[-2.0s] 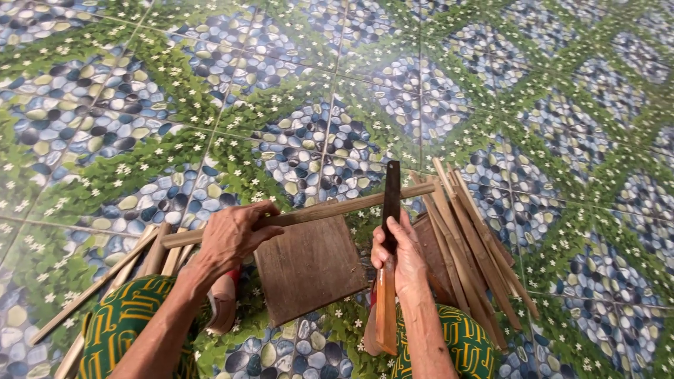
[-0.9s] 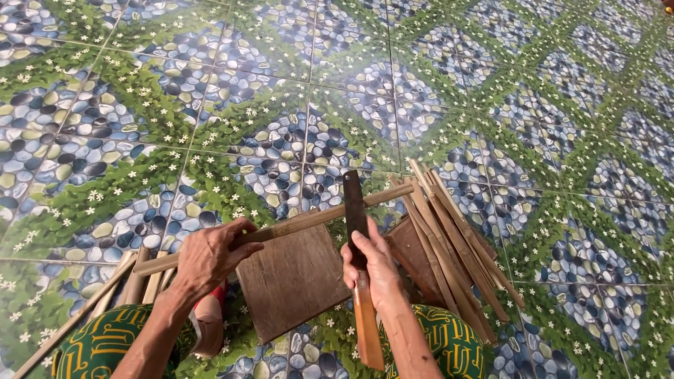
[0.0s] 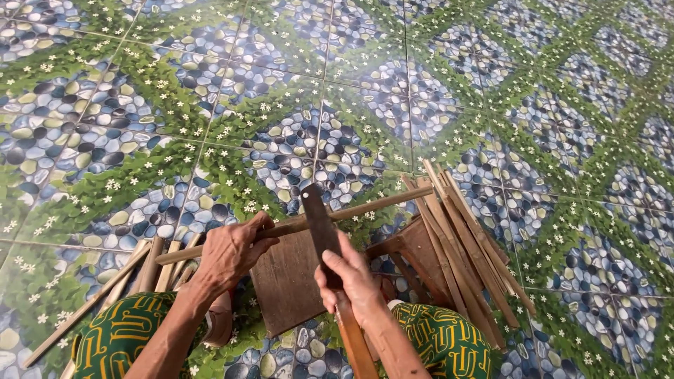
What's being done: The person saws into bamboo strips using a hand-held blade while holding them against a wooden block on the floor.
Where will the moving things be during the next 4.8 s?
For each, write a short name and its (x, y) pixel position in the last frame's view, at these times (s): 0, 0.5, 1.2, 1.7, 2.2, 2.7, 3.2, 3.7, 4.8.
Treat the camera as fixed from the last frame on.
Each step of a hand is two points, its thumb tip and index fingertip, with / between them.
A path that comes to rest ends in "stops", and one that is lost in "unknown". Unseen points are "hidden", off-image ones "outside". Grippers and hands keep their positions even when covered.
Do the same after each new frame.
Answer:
long bamboo strip: (294, 225) (286, 230) (279, 230) (289, 225) (288, 227) (278, 229) (291, 159) (142, 157) (324, 261)
dark knife with orange wooden handle: (336, 283) (383, 267) (399, 262) (338, 286) (356, 273) (371, 268) (407, 261) (316, 290) (394, 254)
left hand: (275, 240)/(266, 234) (270, 242)/(260, 235) (266, 246)/(258, 237) (274, 243)/(270, 234) (273, 243)/(268, 235) (266, 247)/(263, 235) (248, 210)/(243, 200) (246, 199)/(239, 188) (303, 273)/(327, 257)
right hand: (325, 258)/(326, 228) (383, 230)/(381, 226) (407, 225)/(408, 216) (325, 260)/(329, 224) (348, 247)/(352, 214) (365, 236)/(370, 211) (414, 226)/(429, 205) (303, 273)/(290, 246) (403, 221)/(408, 210)

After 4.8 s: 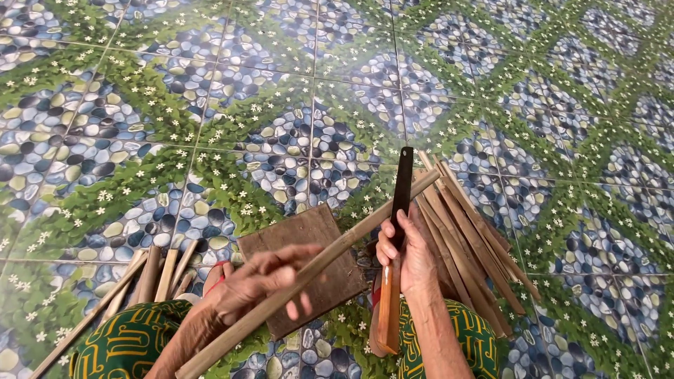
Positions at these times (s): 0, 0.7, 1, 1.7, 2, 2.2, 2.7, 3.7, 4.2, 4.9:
long bamboo strip: (321, 262) (317, 222) (313, 224) (300, 226) (302, 225) (299, 227) (283, 230) (263, 235) (270, 231) (273, 231)
dark knife with orange wooden handle: (394, 249) (372, 258) (379, 259) (378, 259) (368, 263) (371, 263) (368, 263) (417, 255) (348, 272) (365, 265)
left hand: (300, 276)/(325, 257) (297, 244)/(286, 238) (293, 243)/(281, 239) (282, 244)/(272, 236) (283, 243)/(272, 238) (282, 245)/(272, 240) (282, 241)/(275, 236) (259, 247)/(254, 242) (271, 239)/(264, 234) (275, 240)/(268, 239)
right hand: (401, 215)/(405, 204) (366, 223)/(370, 203) (367, 225)/(373, 208) (370, 222)/(371, 204) (359, 230)/(363, 207) (367, 229)/(375, 206) (357, 234)/(362, 209) (419, 214)/(418, 206) (339, 239)/(348, 218) (358, 231)/(362, 207)

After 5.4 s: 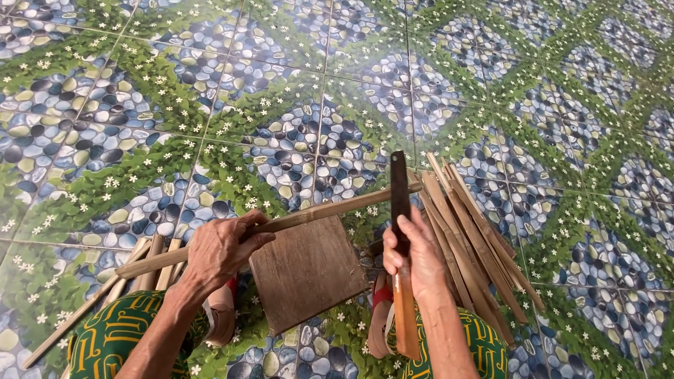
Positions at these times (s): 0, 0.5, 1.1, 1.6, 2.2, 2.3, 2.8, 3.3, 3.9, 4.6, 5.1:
long bamboo strip: (272, 225) (281, 224) (278, 225) (265, 226) (272, 224) (274, 223) (266, 224) (259, 221) (270, 224) stops
dark knife with orange wooden handle: (402, 254) (352, 272) (356, 268) (413, 252) (343, 276) (349, 273) (376, 260) (414, 253) (360, 266) (356, 268) (377, 260)
left hand: (273, 235)/(264, 232) (284, 236)/(279, 227) (279, 239)/(276, 228) (269, 240)/(264, 227) (276, 232)/(275, 221) (277, 232)/(278, 222) (269, 232)/(272, 221) (259, 231)/(263, 218) (276, 233)/(275, 219) stops
right hand: (401, 220)/(401, 202) (339, 243)/(340, 212) (351, 238)/(351, 212) (417, 218)/(421, 195) (330, 251)/(330, 215) (338, 244)/(339, 212) (370, 229)/(368, 206) (418, 216)/(421, 195) (351, 233)/(343, 216) (346, 232)/(348, 213) (370, 224)/(368, 208)

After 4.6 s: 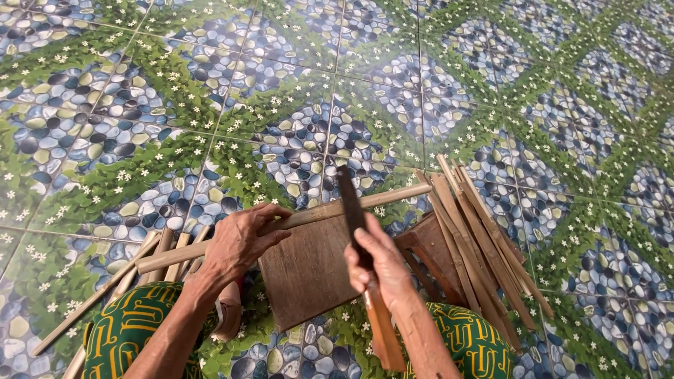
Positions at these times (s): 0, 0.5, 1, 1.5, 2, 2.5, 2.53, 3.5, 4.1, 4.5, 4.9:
long bamboo strip: (284, 222) (281, 222) (274, 221) (283, 227) (281, 225) (274, 224) stops
dark knife with orange wooden handle: (366, 267) (387, 261) (416, 257) (342, 282) (371, 267) (390, 262) (396, 261) (364, 269) (352, 278) (398, 260) (349, 281)
left hand: (289, 232)/(290, 219) (284, 230)/(287, 219) (277, 231)/(281, 218) (287, 231)/(290, 220) (284, 229)/(287, 221) (280, 226)/(285, 219) (280, 226)/(284, 219) (279, 226)/(277, 225) stops
right hand: (358, 232)/(359, 212) (382, 225)/(380, 209) (420, 221)/(419, 201) (330, 258)/(328, 231) (361, 236)/(355, 215) (387, 225)/(386, 208) (392, 224)/(391, 206) (357, 239)/(351, 226) (339, 244)/(337, 229) (401, 222)/(398, 218) (337, 253)/(329, 245)

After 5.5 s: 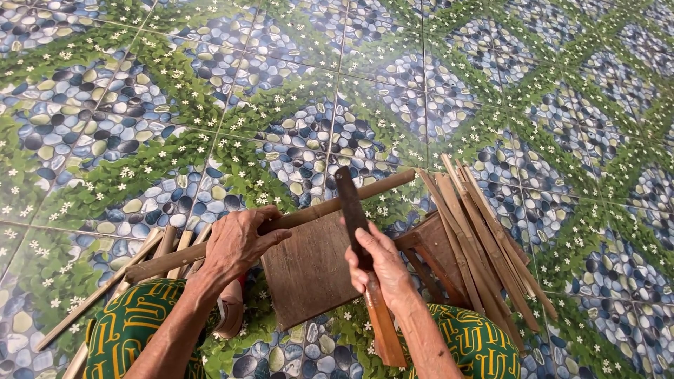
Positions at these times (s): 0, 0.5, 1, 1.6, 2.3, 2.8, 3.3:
dark knife with orange wooden handle: (366, 266) (387, 260) (353, 276) (378, 262) (390, 258) (361, 269) (340, 283)
right hand: (356, 230)/(349, 221) (381, 219)/(369, 217) (341, 248)/(332, 234) (371, 228)/(361, 223) (393, 222)/(385, 218) (354, 234)/(349, 221) (329, 251)/(337, 224)

